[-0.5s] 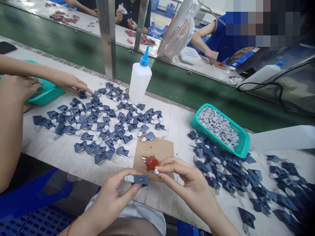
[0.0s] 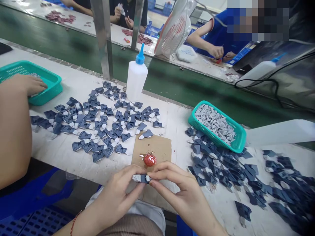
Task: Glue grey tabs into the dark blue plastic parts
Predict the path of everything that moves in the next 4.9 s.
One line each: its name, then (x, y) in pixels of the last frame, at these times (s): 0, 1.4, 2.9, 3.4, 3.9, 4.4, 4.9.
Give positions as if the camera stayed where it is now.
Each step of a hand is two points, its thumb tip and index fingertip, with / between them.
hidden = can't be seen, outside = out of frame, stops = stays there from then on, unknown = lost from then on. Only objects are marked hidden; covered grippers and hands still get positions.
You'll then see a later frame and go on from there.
dark blue plastic part: (142, 178) (124, 163) stops
dark blue plastic part: hidden hidden (211, 172) (173, 206) (151, 196) (140, 188) (141, 183)
small grey tab: hidden hidden hidden (214, 206) (210, 193) (151, 160) (151, 161)
left hand: (143, 182)/(150, 176) (126, 166)/(129, 159) (208, 175)/(210, 173) (179, 222)/(171, 194) (149, 199)/(154, 194) (142, 191)/(144, 184) (144, 185)/(146, 180)
right hand: (152, 179)/(146, 178) (222, 132)/(220, 134) (214, 209)/(206, 206) (218, 215)/(213, 205) (212, 200)/(209, 193) (156, 163)/(151, 163) (156, 162)/(151, 164)

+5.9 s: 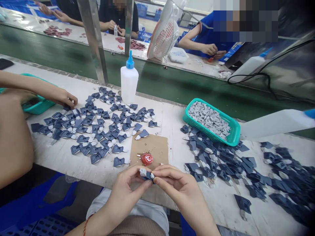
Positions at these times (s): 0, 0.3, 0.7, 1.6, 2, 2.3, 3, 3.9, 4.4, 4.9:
dark blue plastic part: (147, 175) (148, 178) (148, 181) (121, 162) (122, 165) (120, 161) stops
small grey tab: (152, 176) (152, 180) (153, 187) hidden hidden hidden hidden hidden hidden hidden
dark blue plastic part: hidden hidden hidden (196, 145) (193, 148) (177, 188) (159, 202) (143, 180) (140, 174) (139, 172)
small grey tab: hidden hidden hidden hidden hidden hidden hidden (182, 143) (166, 159) (153, 160)
left hand: (152, 180)/(154, 175) (150, 181)/(154, 172) (153, 193)/(157, 168) (124, 164)/(130, 157) (126, 173)/(137, 171) (179, 181)/(179, 171) (163, 199)/(163, 191) (145, 177)/(149, 172) (143, 172)/(145, 168) (141, 171)/(141, 168)
right hand: (154, 176)/(151, 176) (153, 181)/(155, 182) (155, 189)/(159, 188) (196, 149)/(195, 143) (196, 152)/(195, 147) (180, 188)/(172, 172) (199, 118)/(199, 118) (185, 144)/(182, 145) (167, 159)/(163, 156) (154, 160)/(150, 159)

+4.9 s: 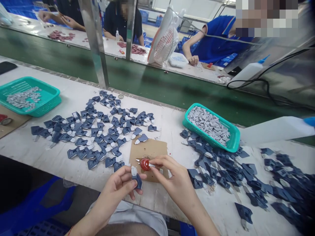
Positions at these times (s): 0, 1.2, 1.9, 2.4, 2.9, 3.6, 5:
dark blue plastic part: (137, 178) (136, 175) (147, 177) (150, 185) (149, 186) (125, 142) hidden
small grey tab: (151, 165) (145, 163) (152, 178) (155, 189) (152, 192) hidden hidden
heap of dark blue plastic parts: (97, 130) (97, 130) (97, 130) (97, 130) (97, 130) (97, 130) (98, 138)
left hand: (139, 177)/(139, 174) (138, 175)/(137, 172) (151, 181)/(148, 176) (152, 188)/(155, 177) (157, 196)/(156, 181) (122, 146)/(129, 140) (141, 154)/(148, 147)
right hand: (153, 165)/(148, 165) (149, 163)/(144, 165) (153, 180)/(152, 176) (153, 192)/(159, 192) (153, 192)/(157, 195) (161, 184)/(161, 167) (168, 192)/(166, 181)

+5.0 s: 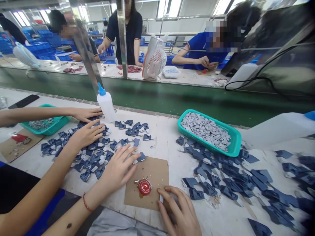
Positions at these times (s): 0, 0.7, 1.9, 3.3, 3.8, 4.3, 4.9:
white glue bottle with blue nozzle: (106, 106) (106, 106) (106, 106) hidden (191, 181) (173, 168) (179, 169)
heap of dark blue plastic parts: (94, 149) (85, 141) (80, 139) stops
left hand: (134, 163)/(140, 155) (112, 148)/(117, 143) (126, 140)/(131, 137) unknown

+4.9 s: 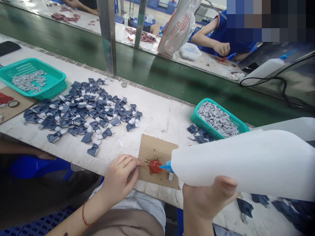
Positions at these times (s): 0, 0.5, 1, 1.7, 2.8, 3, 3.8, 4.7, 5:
white glue bottle with blue nozzle: (241, 164) (236, 168) (209, 166) (141, 77) (142, 74) stops
bunch of dark blue plastic parts: (199, 133) (199, 133) (199, 133) (199, 133) (210, 149) (210, 148) (186, 137) (181, 128) (181, 128)
small grey tab: hidden hidden hidden hidden (240, 130) (256, 164) (223, 146) (201, 175) (199, 177)
left hand: (136, 168)/(144, 167) (138, 172)/(147, 173) (174, 173)/(182, 147) (151, 77)/(140, 59) (210, 158)/(228, 146) (213, 158)/(226, 150) (190, 142)/(196, 137) (172, 128)/(176, 127) (175, 126)/(176, 124)
right hand: (222, 167)/(234, 146) (255, 173)/(239, 150) (227, 158)/(211, 148) (228, 124)/(220, 124) (250, 130)/(240, 129) (263, 167)/(256, 162) (232, 152)/(224, 147) (203, 174)/(202, 175) (203, 180)/(197, 176)

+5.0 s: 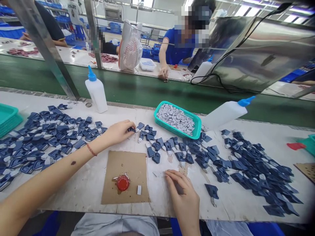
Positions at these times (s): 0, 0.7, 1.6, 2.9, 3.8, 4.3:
dark blue plastic part: (131, 129) (107, 163) (107, 173) (116, 184) (117, 188) (91, 160)
small grey tab: (164, 174) (163, 176) (120, 181) (119, 185) (119, 193) (92, 164)
left hand: (134, 132)/(136, 130) (105, 164)/(105, 160) (105, 176)/(106, 169) (118, 187)/(113, 180) (124, 200)/(121, 181) (97, 165)/(96, 153)
right hand: (167, 176)/(164, 174) (166, 181)/(165, 177) (123, 182)/(118, 181) (121, 186)/(121, 185) (121, 194)/(126, 194) (169, 147)/(167, 146)

